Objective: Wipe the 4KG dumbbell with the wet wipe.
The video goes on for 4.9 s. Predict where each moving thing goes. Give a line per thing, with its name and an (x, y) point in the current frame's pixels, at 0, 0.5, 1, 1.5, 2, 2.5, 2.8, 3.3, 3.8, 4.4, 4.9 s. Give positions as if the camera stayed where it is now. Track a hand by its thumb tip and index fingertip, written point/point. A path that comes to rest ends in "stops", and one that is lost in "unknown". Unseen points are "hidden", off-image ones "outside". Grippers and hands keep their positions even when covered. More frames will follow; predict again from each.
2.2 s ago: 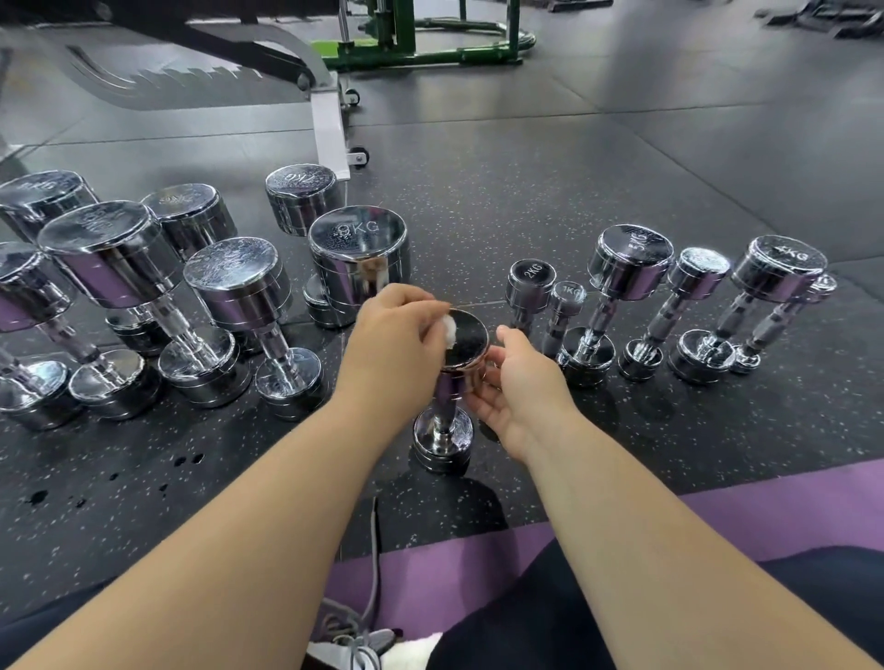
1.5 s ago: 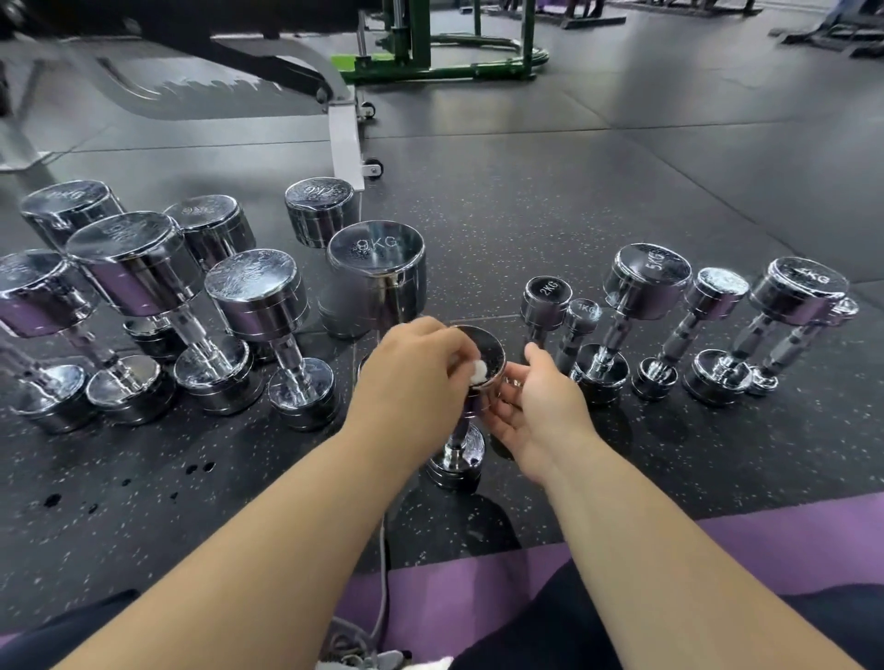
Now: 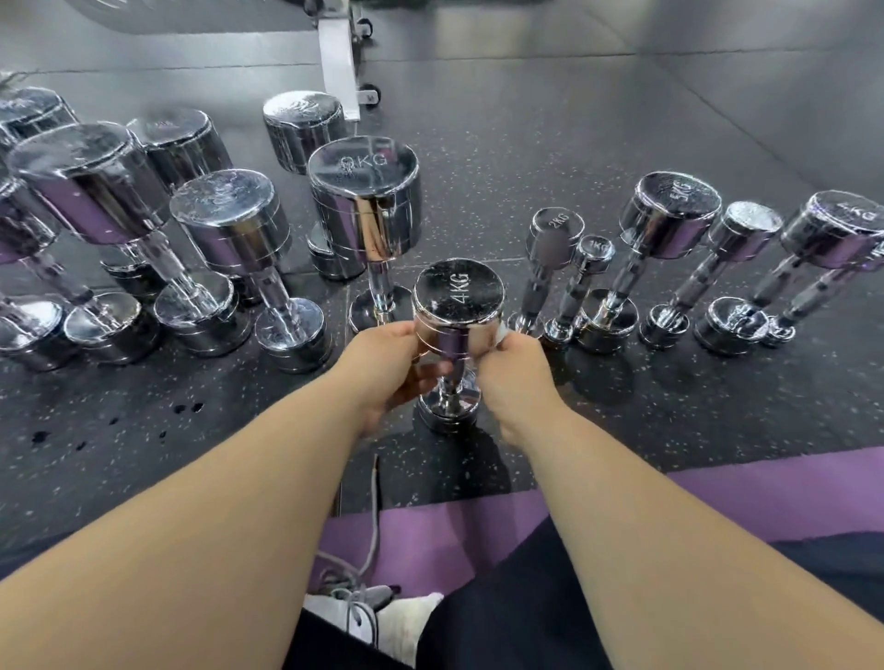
white wet wipe: (500, 336) (446, 370) (459, 367) (445, 368) (453, 378) (455, 391) (462, 390) (473, 388) (468, 381) (448, 384) (451, 385)
left hand: (424, 342)/(451, 333) (426, 399)/(444, 377) (446, 393)/(440, 389) (431, 372)/(440, 367) (460, 383)/(460, 381) (461, 400)/(448, 403) (420, 358)/(447, 360) (422, 387)/(439, 379) (437, 385)/(444, 369) (428, 411)/(443, 392) (440, 395)/(441, 387)
right hand: (478, 360)/(453, 359) (450, 366)/(454, 380) (451, 389)/(446, 372) (462, 358)/(451, 367) (483, 377)/(477, 349) (497, 373)/(486, 363) (502, 378)/(482, 357) (455, 364)/(463, 370) (455, 384)/(441, 368) (435, 382)/(440, 372) (434, 399)/(437, 387)

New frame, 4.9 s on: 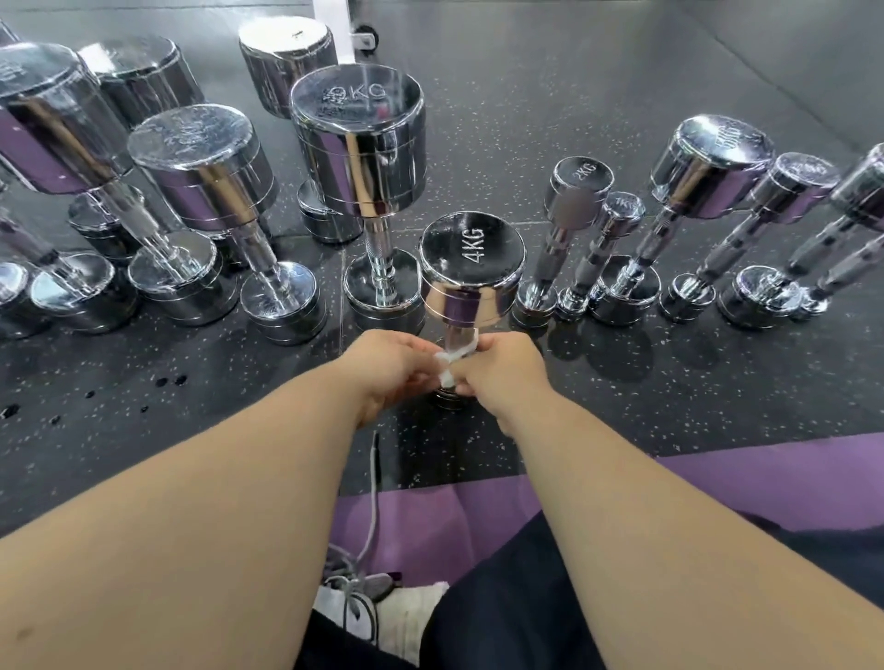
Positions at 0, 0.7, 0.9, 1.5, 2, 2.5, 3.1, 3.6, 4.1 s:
white wet wipe: (456, 359) (465, 364) (468, 370) (445, 366) (454, 375) (462, 384) (438, 333) (430, 355) (495, 363)
left hand: (444, 370)/(445, 361) (429, 363)/(442, 381) (449, 385)/(439, 398) (441, 376)/(435, 358) (427, 367)/(432, 354) (434, 379)/(439, 359) (431, 338)/(429, 378) (410, 365)/(428, 380) (430, 355)/(446, 351)
right hand: (438, 374)/(441, 361) (490, 366)/(491, 348) (478, 379)/(480, 361) (441, 371)/(452, 352) (486, 345)/(469, 353) (482, 370)/(469, 377) (502, 365)/(492, 348) (474, 339)/(463, 335) (502, 373)/(472, 355)

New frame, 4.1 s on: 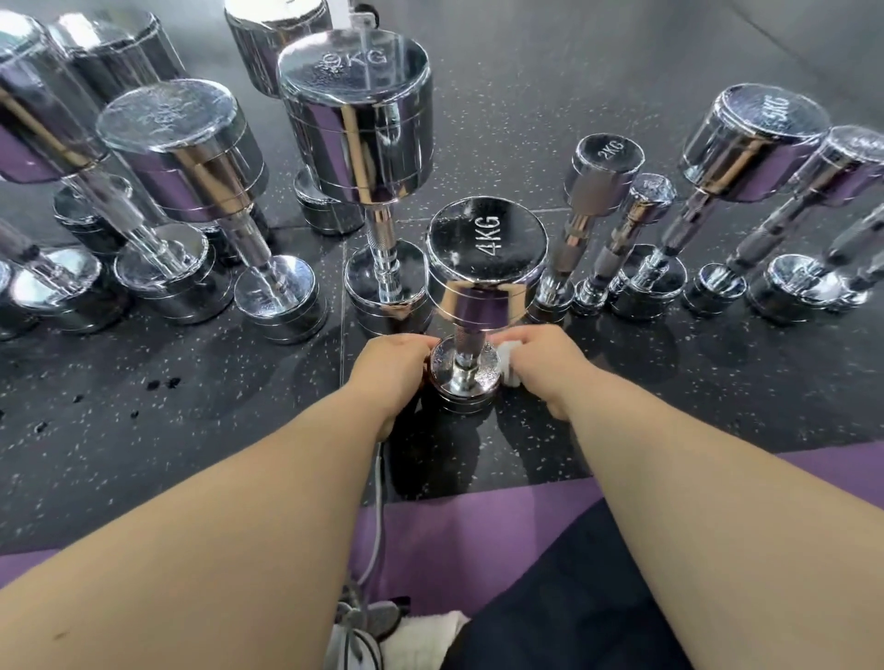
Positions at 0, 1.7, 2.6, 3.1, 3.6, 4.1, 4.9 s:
white wet wipe: (508, 362) (445, 338) (496, 396) (443, 406) (459, 397) (435, 349) (430, 346)
left hand: (439, 354)/(455, 349) (447, 342)/(460, 373) (428, 372)/(438, 373) (429, 419)/(428, 402) (426, 353)/(419, 361) (419, 365)/(433, 373) (446, 352)/(467, 366)
right hand: (516, 372)/(484, 354) (506, 347)/(497, 348) (491, 414)/(492, 393) (453, 424)/(432, 422) (528, 369)/(512, 376) (530, 357)/(510, 361) (506, 329)/(473, 309)

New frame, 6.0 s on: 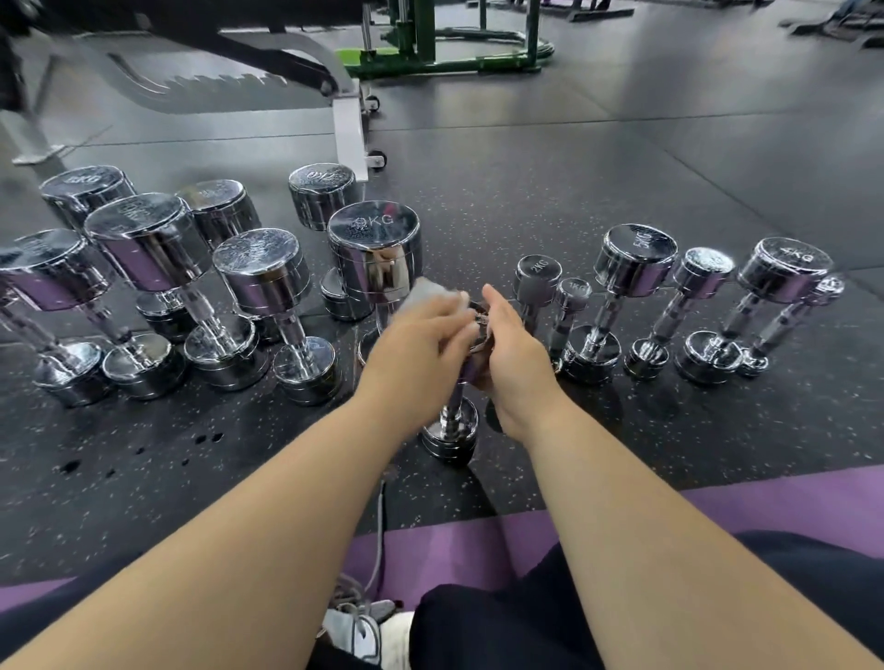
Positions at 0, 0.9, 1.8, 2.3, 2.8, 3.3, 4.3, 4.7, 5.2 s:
white wet wipe: (425, 294) (440, 302) (468, 346) (611, 394) (577, 439) (509, 451) (483, 400) (480, 382) (471, 385)
chrome 4KG dumbbell: (456, 377) (448, 378) (451, 382) (543, 411) (537, 429) (546, 436) (555, 429) (556, 426) (561, 420)
left hand: (473, 321)/(477, 305) (431, 305)/(434, 291) (434, 376)/(459, 312) (488, 446)/(481, 383) (497, 428)/(491, 384) (480, 432)/(487, 389) (456, 393)/(470, 397) (475, 377)/(482, 397) (477, 391)/(496, 388)
right hand: (486, 298)/(467, 281) (457, 298)/(442, 291) (492, 319)/(487, 324) (628, 399)/(637, 404) (587, 434)/(597, 435) (542, 439)/(539, 430) (504, 429)/(501, 386) (493, 437)/(500, 367) (494, 428)/(502, 382)

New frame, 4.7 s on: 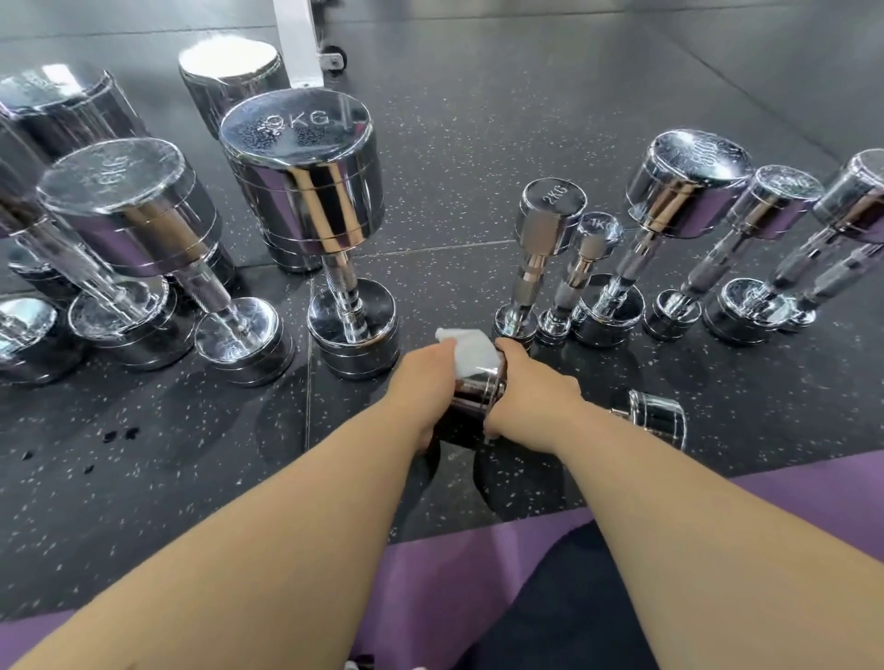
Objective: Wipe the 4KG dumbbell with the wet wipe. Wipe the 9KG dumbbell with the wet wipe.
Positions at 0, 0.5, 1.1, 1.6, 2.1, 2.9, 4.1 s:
white wet wipe: (470, 352) (457, 356) (455, 359) (474, 272) (495, 258) (450, 279) (311, 273)
chrome 4KG dumbbell: (564, 403) (569, 395) (569, 401) (452, 334) (468, 335) (461, 333) (432, 250)
left hand: (463, 347)/(472, 373) (465, 364)/(490, 360) (459, 361)/(470, 374) (496, 249)/(464, 198) (506, 238)/(516, 204) (422, 237)/(449, 256) (299, 260)/(317, 263)
right hand: (486, 421)/(495, 331) (488, 409)/(496, 349) (522, 396)/(515, 385) (407, 332)/(417, 311) (477, 349)/(445, 305) (488, 344)/(481, 310) (460, 187)/(450, 224)

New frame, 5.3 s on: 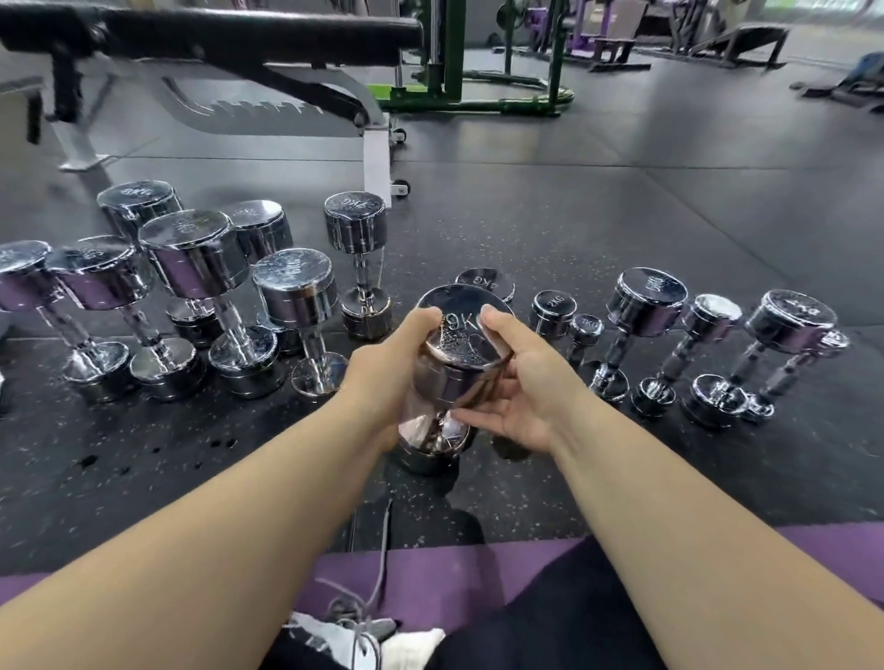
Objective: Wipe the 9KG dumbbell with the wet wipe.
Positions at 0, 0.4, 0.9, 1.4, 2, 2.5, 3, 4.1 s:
white wet wipe: hidden (376, 260) (405, 309) (363, 277) (412, 289) (407, 277) (418, 295) (478, 277)
chrome 9KG dumbbell: (449, 376) (433, 363) (427, 362) (420, 360) (423, 359) (424, 362) (425, 362) (432, 359)
left hand: (448, 316)/(455, 343) (399, 287)/(408, 272) (379, 335)/(395, 290) (429, 370)/(433, 307) (443, 376)/(428, 312) (445, 380)/(428, 315) (414, 361)/(439, 290) (390, 367)/(433, 297)
right hand: (471, 310)/(458, 346) (439, 289)/(432, 333) (444, 285)/(427, 266) (386, 280)/(389, 261) (432, 298)/(432, 267) (426, 283)/(431, 254) (438, 276)/(411, 265) (482, 247)/(462, 270)

